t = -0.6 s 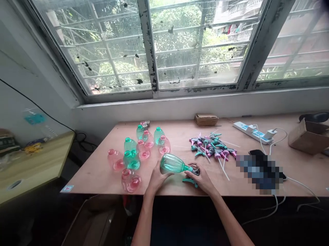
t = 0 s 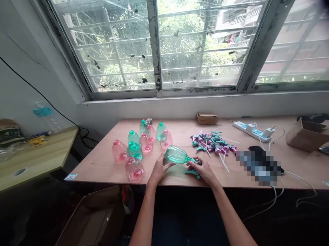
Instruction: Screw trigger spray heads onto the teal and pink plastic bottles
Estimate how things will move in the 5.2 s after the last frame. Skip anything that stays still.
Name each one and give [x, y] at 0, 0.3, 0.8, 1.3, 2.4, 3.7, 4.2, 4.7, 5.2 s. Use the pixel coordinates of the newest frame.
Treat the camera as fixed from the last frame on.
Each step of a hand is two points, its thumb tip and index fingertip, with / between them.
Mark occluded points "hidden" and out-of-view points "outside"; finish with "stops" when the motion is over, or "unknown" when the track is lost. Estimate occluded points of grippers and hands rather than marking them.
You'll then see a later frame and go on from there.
right hand: [189, 161]/[189, 161] [189, 161]/[189, 161] [189, 160]/[189, 160] [190, 158]/[190, 160] [184, 164]/[184, 163] [189, 161]/[189, 162] [189, 161]/[189, 162] [190, 163]/[189, 164] [182, 161]/[183, 161]

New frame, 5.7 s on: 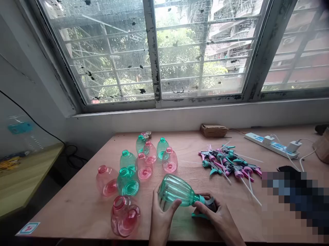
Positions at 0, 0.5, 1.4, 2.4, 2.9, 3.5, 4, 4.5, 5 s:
left hand: [178, 198]/[164, 182] [180, 198]/[168, 182] [183, 203]/[167, 180] [181, 203]/[168, 181] [184, 202]/[167, 181] [181, 201]/[166, 181] [180, 199]/[168, 181] stops
right hand: [196, 201]/[195, 198] [198, 199]/[197, 197] [200, 200]/[199, 201] [202, 198]/[200, 201] [202, 198]/[201, 202] [199, 201]/[198, 201] stops

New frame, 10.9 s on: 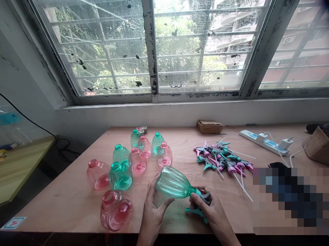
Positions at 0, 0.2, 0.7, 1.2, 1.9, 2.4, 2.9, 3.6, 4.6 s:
teal plastic bottle: [174, 183] [171, 185] [171, 185] [172, 185] [175, 184] [174, 184] [174, 185] [173, 185] [173, 224]
teal and grey trigger spray head: [203, 200] [201, 202] [201, 202] [201, 201] [204, 199] [202, 200] [203, 201] [202, 201] [216, 230]
left hand: [172, 195]/[159, 175] [172, 196]/[158, 177] [172, 194]/[160, 176] [170, 193]/[158, 175] [174, 197]/[160, 175] [174, 199]/[159, 175] [173, 198]/[159, 175] [170, 194]/[158, 176] [161, 227]/[155, 198]
right hand: [192, 194]/[190, 192] [190, 198]/[189, 193] [190, 198]/[190, 194] [190, 197]/[190, 192] [194, 193]/[192, 193] [191, 196]/[190, 193] [191, 197]/[190, 195] [190, 197]/[190, 194] [221, 209]/[196, 204]

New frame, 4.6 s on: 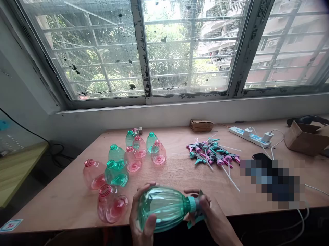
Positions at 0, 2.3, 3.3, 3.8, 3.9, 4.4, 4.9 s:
teal plastic bottle: [162, 208] [198, 127] [203, 134] stops
teal and grey trigger spray head: [197, 208] [209, 132] [206, 123] [204, 120] stops
pink plastic bottle: [113, 204] [113, 204] [113, 204] [113, 204] [113, 204] [113, 204] [149, 191]
right hand: [205, 193]/[186, 193] [200, 131]/[213, 127] [199, 134]/[208, 132] [204, 134]/[213, 132] [205, 140]/[212, 136] [216, 178]/[215, 167] [208, 144]/[208, 144]

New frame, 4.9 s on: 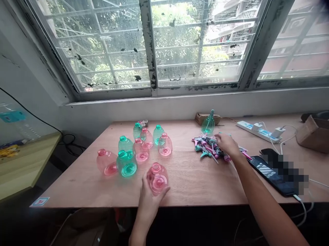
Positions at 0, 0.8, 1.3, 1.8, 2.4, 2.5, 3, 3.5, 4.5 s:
pink plastic bottle: [157, 178] [184, 168] [190, 177] [183, 169] [179, 174] [179, 174] [179, 174] [177, 174] [174, 171]
pink and grey trigger spray head: hidden [246, 162] [268, 165] [214, 166] [209, 172] [209, 171] [207, 173] [204, 167] [201, 166]
left hand: [166, 184]/[151, 169] [184, 182]/[174, 164] [184, 190]/[179, 167] [178, 183]/[170, 162] [181, 187]/[166, 162] [180, 187]/[167, 162] [175, 184]/[167, 163] [178, 183]/[166, 162] [176, 179]/[162, 157]
right hand: [214, 137]/[213, 137] [234, 159]/[237, 156] [259, 167]/[261, 166] [209, 171]/[208, 167] [198, 174]/[197, 173] [198, 173]/[197, 177] [194, 172]/[195, 175] [194, 168]/[193, 171] [189, 167]/[190, 172]

